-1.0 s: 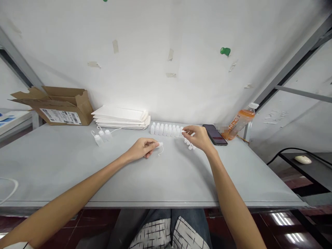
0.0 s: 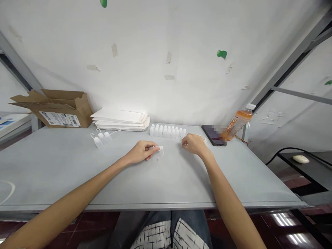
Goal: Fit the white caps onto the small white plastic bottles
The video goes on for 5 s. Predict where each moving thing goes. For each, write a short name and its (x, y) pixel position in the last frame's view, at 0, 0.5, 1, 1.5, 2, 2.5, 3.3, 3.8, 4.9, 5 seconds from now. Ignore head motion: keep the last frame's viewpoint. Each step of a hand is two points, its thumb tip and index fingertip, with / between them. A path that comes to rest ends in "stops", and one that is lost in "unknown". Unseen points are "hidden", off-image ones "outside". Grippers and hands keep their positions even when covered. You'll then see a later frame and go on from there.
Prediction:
small white cap: (184, 144) (162, 145) (162, 145) (163, 145) (164, 145) (166, 143) (161, 145) stops
left hand: (160, 148)/(160, 153) (160, 147)/(161, 146) (160, 149)/(161, 147) (160, 149)/(161, 150) (160, 148)/(160, 152) (161, 147)/(160, 152) (160, 146)/(161, 147) (159, 143)/(159, 150) (159, 144)/(155, 152) (159, 144)/(154, 152)
right hand: (188, 145)/(183, 147) (164, 145)/(164, 146) (160, 148)/(161, 145) (162, 146)/(163, 147) (163, 144)/(166, 149) (166, 142)/(170, 149) (160, 144)/(157, 145) (161, 142)/(159, 145) (166, 144)/(158, 145) (165, 145)/(159, 144)

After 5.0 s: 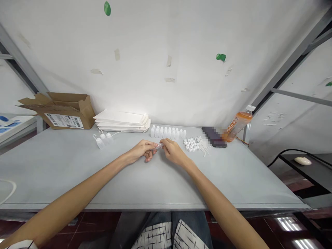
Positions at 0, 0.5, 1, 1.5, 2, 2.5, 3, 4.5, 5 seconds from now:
small white plastic bottle: (158, 147) (158, 147) (159, 147) (160, 149) (160, 149) (161, 145) (161, 145) (181, 136) (181, 136)
left hand: (160, 145)/(154, 153) (160, 146)/(155, 154) (160, 146)/(155, 155) (161, 148)/(155, 156) (161, 149)/(158, 155) (160, 149)/(163, 145) (161, 149)/(162, 144) (161, 151)/(162, 154) (159, 150)/(160, 152)
right hand: (165, 146)/(159, 145) (166, 146)/(160, 147) (190, 131)/(187, 130) (205, 134)/(203, 133) (207, 134)/(204, 134) (172, 137)/(170, 138) (164, 139)/(167, 141) (185, 133)/(183, 134) (184, 133)/(183, 134)

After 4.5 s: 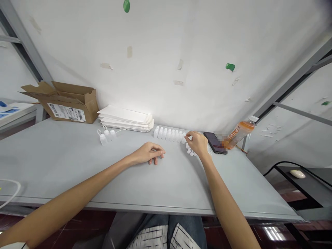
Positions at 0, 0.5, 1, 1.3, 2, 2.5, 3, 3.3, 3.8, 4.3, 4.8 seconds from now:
small white plastic bottle: (114, 136) (114, 136) (114, 136) (114, 136) (114, 136) (123, 143) (131, 141) (155, 146) (157, 146) stops
left hand: (166, 153)/(165, 156) (164, 151)/(164, 154) (125, 119)/(123, 120) (112, 122)/(107, 123) (116, 128)/(114, 130) (128, 138)/(123, 136) (133, 142)/(134, 140) (158, 147)/(161, 144) (161, 148)/(161, 145) (161, 149)/(161, 146) (163, 148)/(161, 151)
right hand: (188, 137)/(186, 137) (187, 136)/(186, 137) (190, 134)/(190, 137) (190, 134)/(190, 137) (191, 134)/(190, 138) (191, 134)/(190, 139) (190, 134)/(190, 141) (186, 134)/(185, 139) (163, 143)/(164, 152) (162, 144)/(163, 150) (162, 146)/(161, 148)

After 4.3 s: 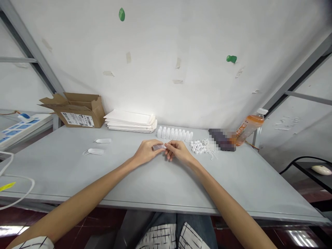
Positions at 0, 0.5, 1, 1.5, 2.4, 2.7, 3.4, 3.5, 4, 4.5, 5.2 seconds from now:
small white cap: hidden hidden hidden hidden hidden hidden (185, 142) (183, 141) (166, 148) stops
left hand: (164, 148)/(164, 146) (166, 147)/(164, 151) (165, 143)/(159, 153) (165, 145)/(160, 154) (165, 144)/(158, 155) (165, 145)/(159, 155) (166, 147)/(161, 155) (166, 147)/(164, 153) (166, 148)/(166, 149) stops
right hand: (164, 143)/(166, 149) (164, 146)/(164, 148) (166, 144)/(164, 143) (165, 147)/(165, 148) (194, 136)/(192, 133) (193, 141)/(193, 142) (186, 141)/(187, 144) (184, 140)/(185, 143) (168, 147)/(166, 152) (164, 154)/(164, 154) (172, 152)/(172, 155)

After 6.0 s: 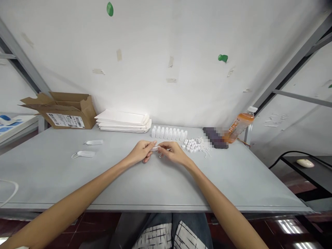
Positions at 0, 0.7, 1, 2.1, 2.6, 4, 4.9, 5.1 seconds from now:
small white plastic bottle: (156, 148) (157, 148) (156, 148) (150, 143) (153, 143) (147, 138) (152, 136) (152, 136)
small white cap: (159, 147) hidden hidden (155, 140) (157, 140) (149, 136) (152, 133) (152, 133)
left hand: (159, 141)/(151, 152) (160, 146)/(157, 154) (160, 147)/(159, 154) (157, 142)/(158, 139) (156, 143)/(157, 140) (150, 139)/(148, 137) (123, 137)/(125, 133) (103, 143)/(106, 139)
right hand: (159, 148)/(157, 153) (162, 151)/(162, 155) (162, 150)/(162, 154) (172, 139)/(168, 138) (201, 133)/(199, 134) (203, 140)/(205, 144) (201, 140)/(203, 145) (201, 141)/(202, 145)

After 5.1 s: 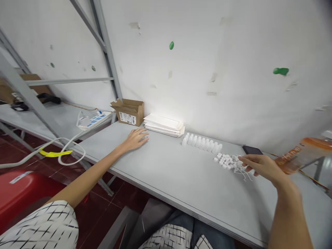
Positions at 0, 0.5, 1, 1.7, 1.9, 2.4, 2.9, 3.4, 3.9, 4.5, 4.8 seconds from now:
small white plastic bottle: (136, 143) (136, 143) (136, 143) (136, 143) (136, 143) (178, 160) (167, 143) (169, 136) (171, 137) (174, 137) (174, 137)
small white plastic bottle: hidden hidden hidden (189, 157) (188, 158) (192, 159) (193, 159) (193, 159) (194, 159) (189, 154) (184, 150)
left hand: (148, 138)/(149, 135) (151, 138)/(149, 139) (181, 153)/(177, 153) (180, 136)/(177, 141) (183, 140)/(179, 145) (185, 168)/(181, 162) (170, 146)/(169, 148) (174, 139)/(171, 135) (174, 136)/(170, 131) (192, 152)/(189, 154) (191, 149)/(190, 150)
right hand: (238, 158)/(239, 163) (236, 156)/(236, 160) (223, 150)/(224, 157) (193, 158)/(192, 155) (190, 159)/(188, 155) (196, 161)/(196, 160) (196, 161)/(197, 160) (198, 162)/(197, 160) (198, 162)/(197, 162) (192, 156)/(192, 154) (190, 157)/(192, 159)

